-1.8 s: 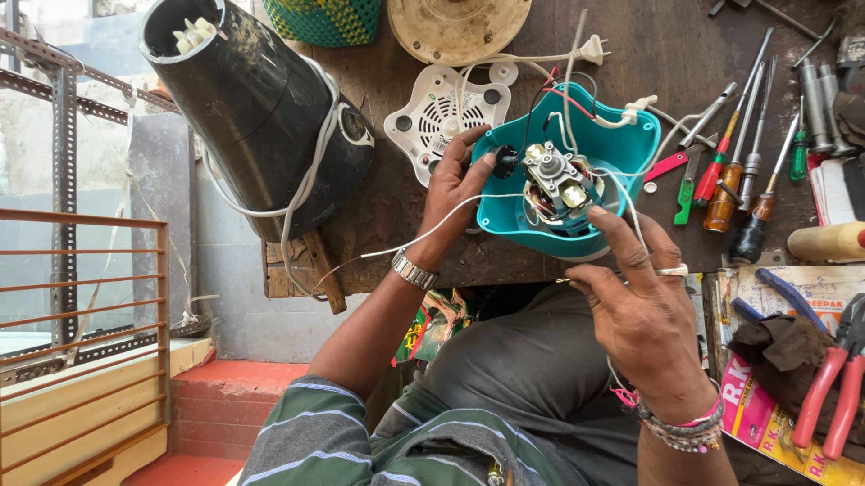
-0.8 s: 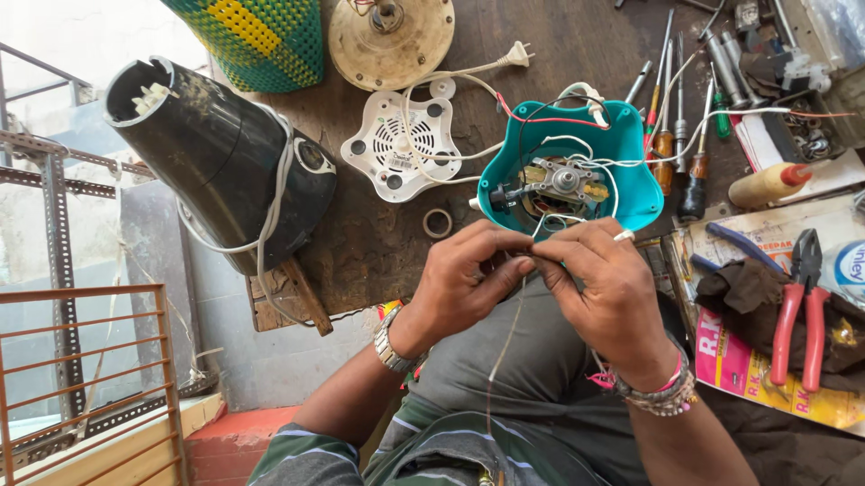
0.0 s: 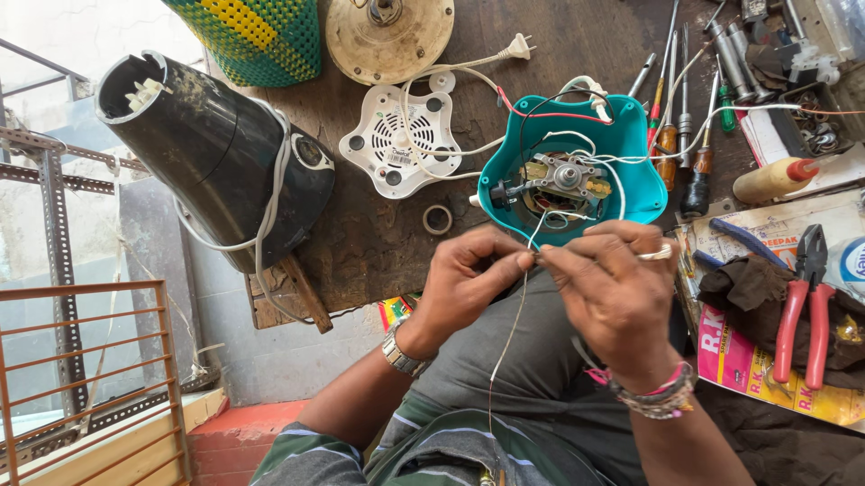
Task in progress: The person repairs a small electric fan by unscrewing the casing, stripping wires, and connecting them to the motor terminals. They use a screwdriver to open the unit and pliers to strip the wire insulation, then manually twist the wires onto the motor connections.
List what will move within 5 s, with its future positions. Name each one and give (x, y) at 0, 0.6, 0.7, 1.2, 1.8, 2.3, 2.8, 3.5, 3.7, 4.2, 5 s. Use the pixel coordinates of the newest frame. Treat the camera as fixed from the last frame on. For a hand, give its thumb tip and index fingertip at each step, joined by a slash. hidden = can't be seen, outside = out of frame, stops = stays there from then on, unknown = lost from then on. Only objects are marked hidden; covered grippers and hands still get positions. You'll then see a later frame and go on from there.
teal motor housing with wires: (572, 170) (536, 167) (536, 174) (533, 225) (527, 259) (530, 255) (531, 250) (532, 224) (535, 217) (553, 213) (560, 213)
left hand: (523, 254)/(522, 249) (455, 169)/(471, 158) (452, 175)/(473, 168) (462, 192)/(488, 181) (467, 201)/(495, 188) (458, 210)/(483, 197) stops
right hand: (544, 267)/(550, 251) (619, 212)/(633, 201) (587, 232)/(600, 219) (597, 304)/(634, 207) (565, 339)/(619, 267) (589, 329)/(631, 235) (590, 320)/(631, 229) (595, 298)/(621, 214) (599, 286)/(619, 211) (606, 267)/(621, 212) (626, 249)/(620, 228)

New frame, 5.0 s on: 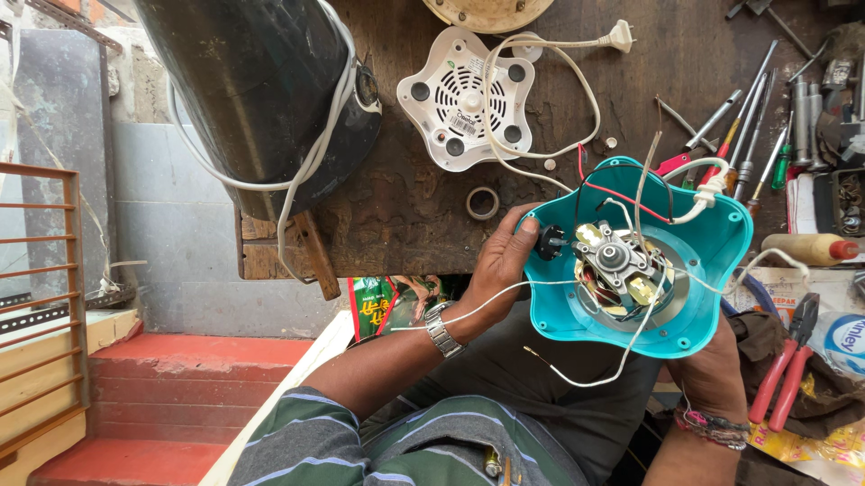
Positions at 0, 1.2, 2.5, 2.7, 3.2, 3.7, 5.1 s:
teal motor housing with wires: (632, 259) (665, 253) (727, 265) (718, 265) (698, 254) stops
left hand: (533, 224)/(556, 214) (565, 220)/(570, 196) (643, 287)/(633, 278) (641, 283)/(631, 271) (605, 273)/(608, 208) stops
right hand: (675, 307)/(670, 280) (678, 348)/(726, 323) (676, 318)/(688, 305) (668, 310)/(680, 300) (637, 277)/(649, 279) (635, 274)/(640, 273) (638, 268)/(653, 278)

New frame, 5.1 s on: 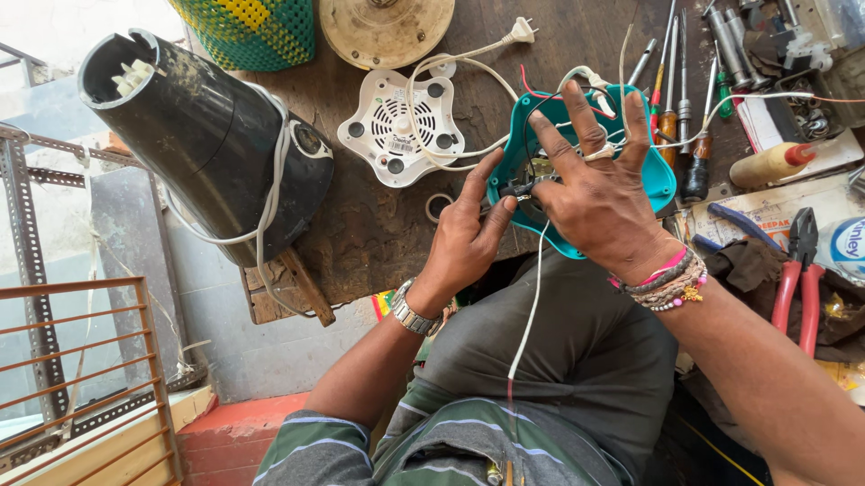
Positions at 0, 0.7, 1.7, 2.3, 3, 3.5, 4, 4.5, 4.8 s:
teal motor housing with wires: (578, 162) (584, 174) (604, 189) (624, 206) (626, 208) (632, 206) (631, 207) (629, 216) (628, 220)
red-handled pliers: (800, 273) (806, 274) (852, 340) (652, 336) (640, 304) (642, 301) (634, 298) (628, 295) (627, 297)
left hand: (512, 203)/(495, 149) (517, 224)/(507, 153) (544, 254)/(531, 179) (573, 288)/(559, 206) (583, 293)/(566, 212) (587, 293)/(568, 211) (586, 296)/(565, 211) (579, 294)/(561, 212) (578, 294)/(559, 212)
right hand: (541, 192)/(557, 197) (761, 294)/(804, 285) outside/(848, 347) (664, 411)/(669, 374) (663, 366)/(681, 364) (652, 359)/(672, 354) (637, 355)/(661, 344) (662, 361)/(655, 336) (655, 368)/(646, 339)

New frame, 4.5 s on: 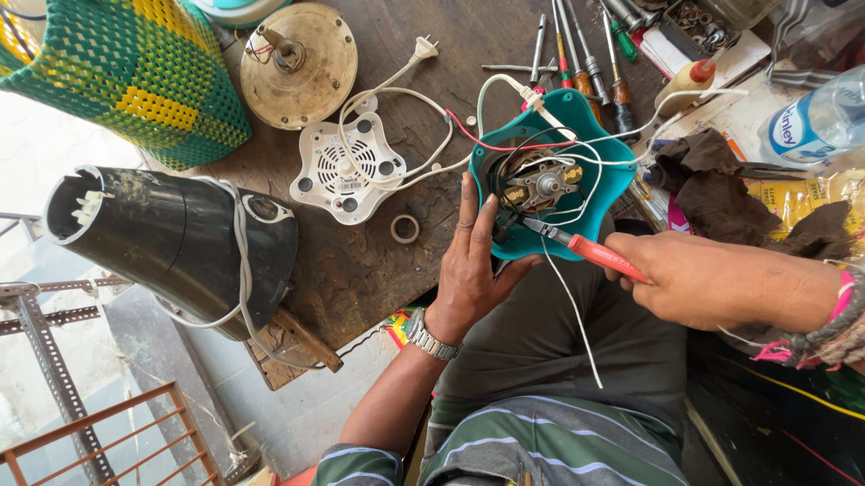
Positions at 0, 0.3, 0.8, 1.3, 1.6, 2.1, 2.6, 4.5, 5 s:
teal motor housing with wires: (550, 175) (549, 179) (551, 176) (516, 143) (511, 145) (511, 144) (510, 144) (514, 164) (514, 164)
red-handled pliers: (578, 244) (573, 247) (606, 254) (776, 186) (762, 177) (770, 191) stops
left hand: (538, 259)/(489, 194) (537, 260)/(487, 194) (528, 256)/(489, 191) (480, 215)/(459, 170) (471, 216)/(456, 162) (476, 214)/(452, 149) (477, 216)/(451, 154) unknown
right hand: (630, 293)/(618, 272) (625, 302)/(610, 278) (657, 310)/(650, 291) (764, 245)/(796, 229) (757, 240)/(784, 210) (554, 279)/(547, 264) (523, 284)/(515, 274) (554, 239)/(555, 228) (548, 240)/(553, 225)

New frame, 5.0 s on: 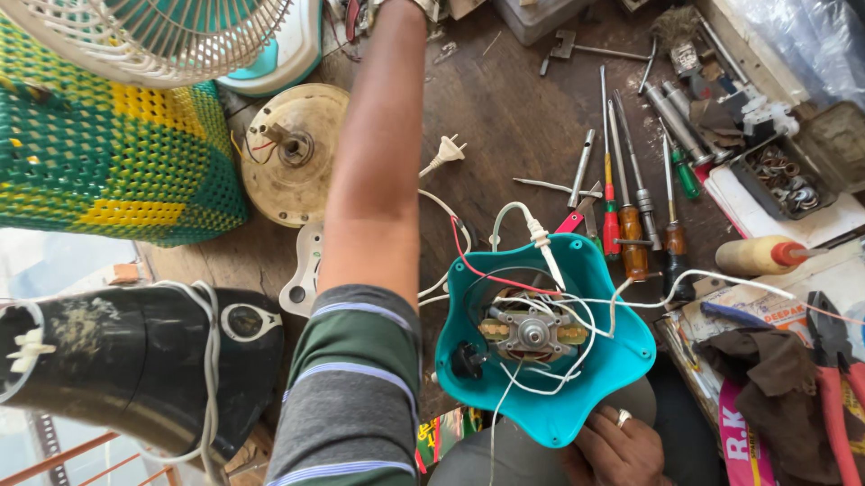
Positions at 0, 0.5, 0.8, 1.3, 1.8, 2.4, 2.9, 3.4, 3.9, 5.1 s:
short red wire piece: hidden hidden (424, 307) (429, 422) (436, 425) stops
short black wire piece: hidden hidden (315, 252) (390, 386) (456, 460) outside outside outside outside hidden
right hand: (562, 429)/(570, 416) (561, 461)/(563, 453) outside outside/(545, 481) outside outside outside outside outside outside

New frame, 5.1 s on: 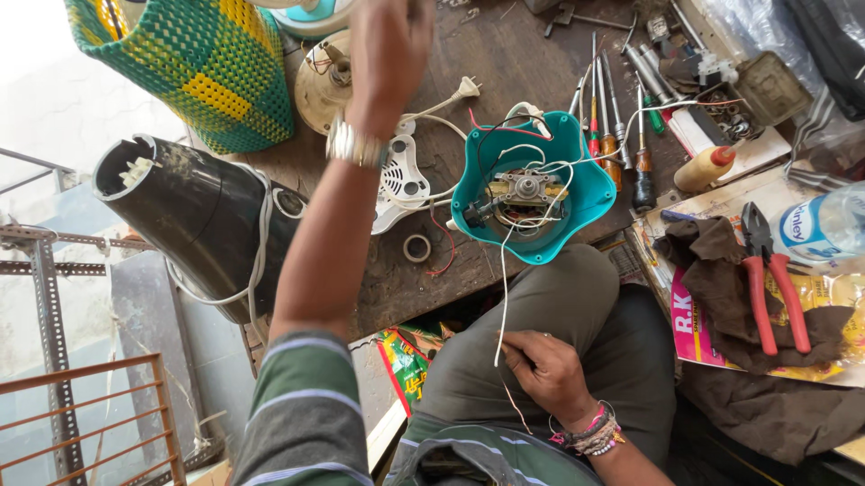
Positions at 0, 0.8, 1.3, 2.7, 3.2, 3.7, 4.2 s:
short red wire piece: (450, 250) (477, 289) (495, 314) (613, 226) hidden hidden hidden
left hand: (423, 45)/(414, 45) (438, 219)/(429, 222) (490, 326)/(482, 319) (450, 296)/(451, 291) (452, 300)/(454, 291) (439, 278)/(442, 271) (457, 271)/(460, 261)
right hand: (504, 347)/(503, 334) (499, 355)/(498, 345) (510, 318)/(505, 304) (680, 234)/(676, 236) (636, 197)/(646, 177) (560, 301)/(560, 294) (515, 324)/(513, 316)

